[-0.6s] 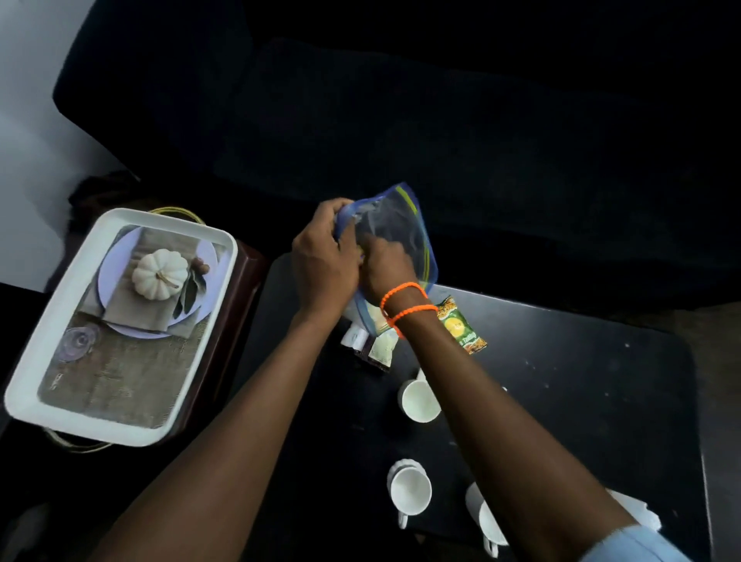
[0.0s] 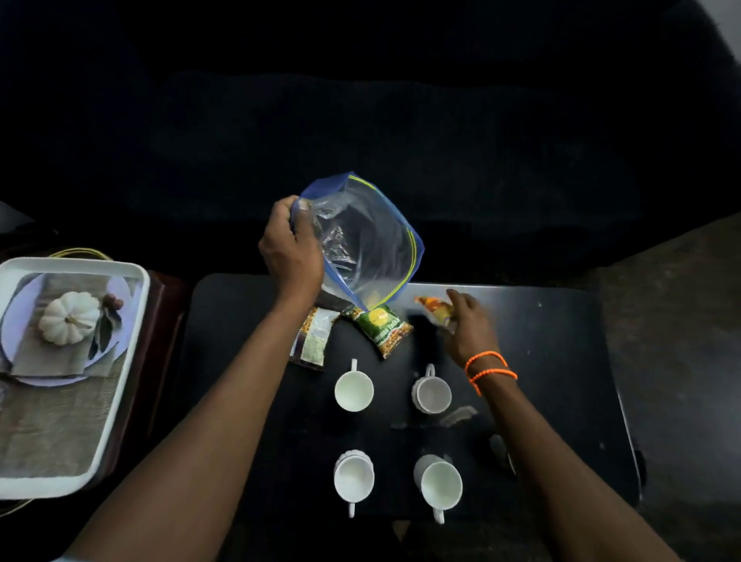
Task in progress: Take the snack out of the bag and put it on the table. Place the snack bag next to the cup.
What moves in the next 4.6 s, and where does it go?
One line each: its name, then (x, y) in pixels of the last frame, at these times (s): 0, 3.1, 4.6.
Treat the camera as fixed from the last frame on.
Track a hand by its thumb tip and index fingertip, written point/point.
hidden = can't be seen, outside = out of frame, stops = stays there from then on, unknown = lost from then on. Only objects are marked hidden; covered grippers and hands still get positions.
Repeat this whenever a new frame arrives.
clear zip bag with blue rim: (359, 240) outside hidden
orange snack packet: (437, 311) (438, 332) (438, 332)
left hand: (299, 205)/(310, 210) outside (342, 277)/(349, 294)
right hand: (442, 333)/(451, 295) outside (437, 302)/(448, 280)

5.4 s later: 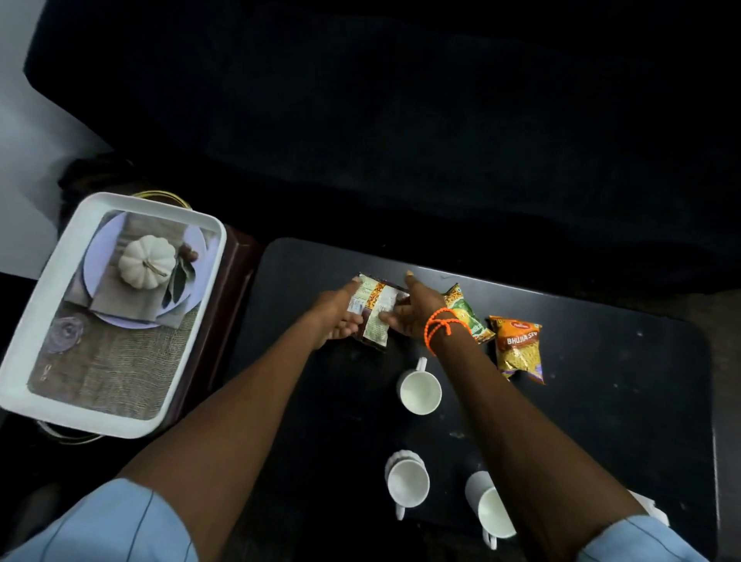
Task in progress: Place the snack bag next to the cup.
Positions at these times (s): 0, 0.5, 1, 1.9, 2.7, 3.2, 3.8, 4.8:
green snack packet: (467, 316) (467, 316) (467, 316) (464, 323) (481, 324) (533, 339) stops
left hand: (357, 279)/(360, 309) (377, 286)/(366, 300) (380, 325)/(370, 274) (433, 310)/(436, 294) (449, 341)/(462, 301) (484, 335)/(493, 308) (511, 354)/(517, 322) (518, 355)/(536, 325)
right hand: (401, 274)/(393, 302) (398, 305)/(410, 318) (390, 322)/(389, 287) (450, 325)/(470, 298) (458, 333)/(466, 303) (538, 339)/(546, 358) (530, 349)/(550, 346) (533, 360)/(536, 322)

